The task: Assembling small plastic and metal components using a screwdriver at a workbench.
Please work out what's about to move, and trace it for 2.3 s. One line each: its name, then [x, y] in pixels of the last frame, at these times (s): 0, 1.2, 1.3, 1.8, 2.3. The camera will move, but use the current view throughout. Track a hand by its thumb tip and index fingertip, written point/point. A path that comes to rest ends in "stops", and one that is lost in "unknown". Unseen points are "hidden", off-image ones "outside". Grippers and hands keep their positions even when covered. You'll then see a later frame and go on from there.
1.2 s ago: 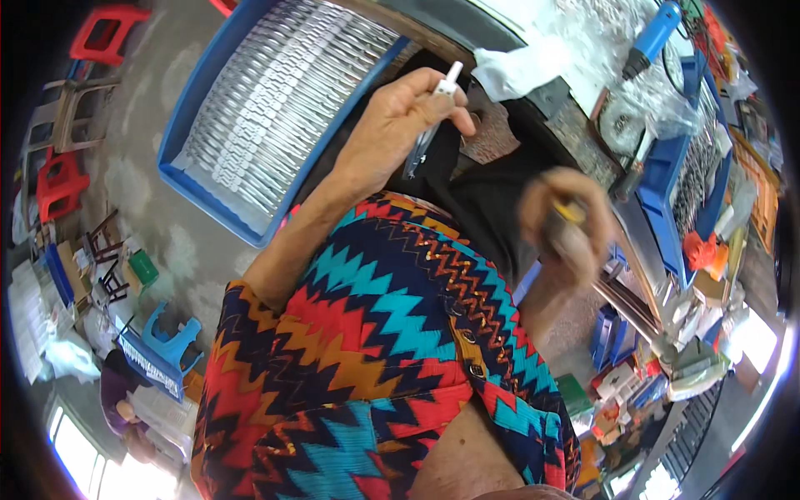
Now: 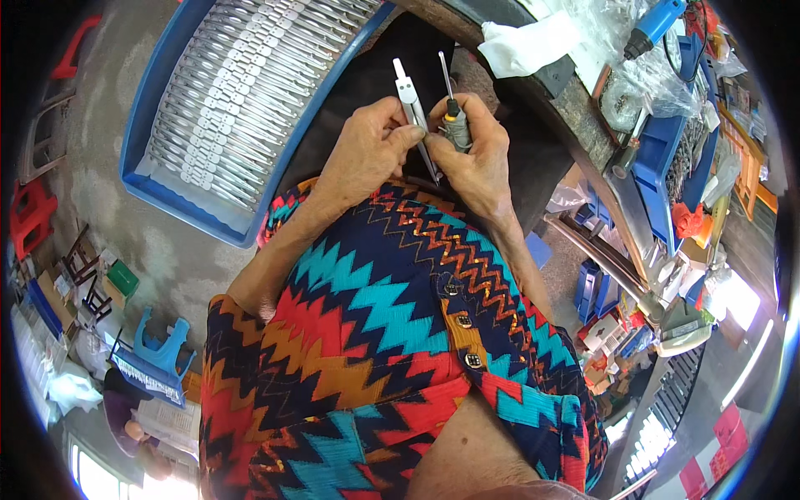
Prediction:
metal drawing compass with white head: [414, 116] [404, 121] [404, 118] [402, 107] [383, 92]
small screwdriver with grey and yellow handle: [454, 115] [452, 120] [452, 120] [448, 118] [439, 137]
left hand: [419, 131]/[414, 136] [411, 137]/[411, 144] [414, 134]/[412, 140] [409, 103]/[409, 114] [391, 88]/[402, 100]

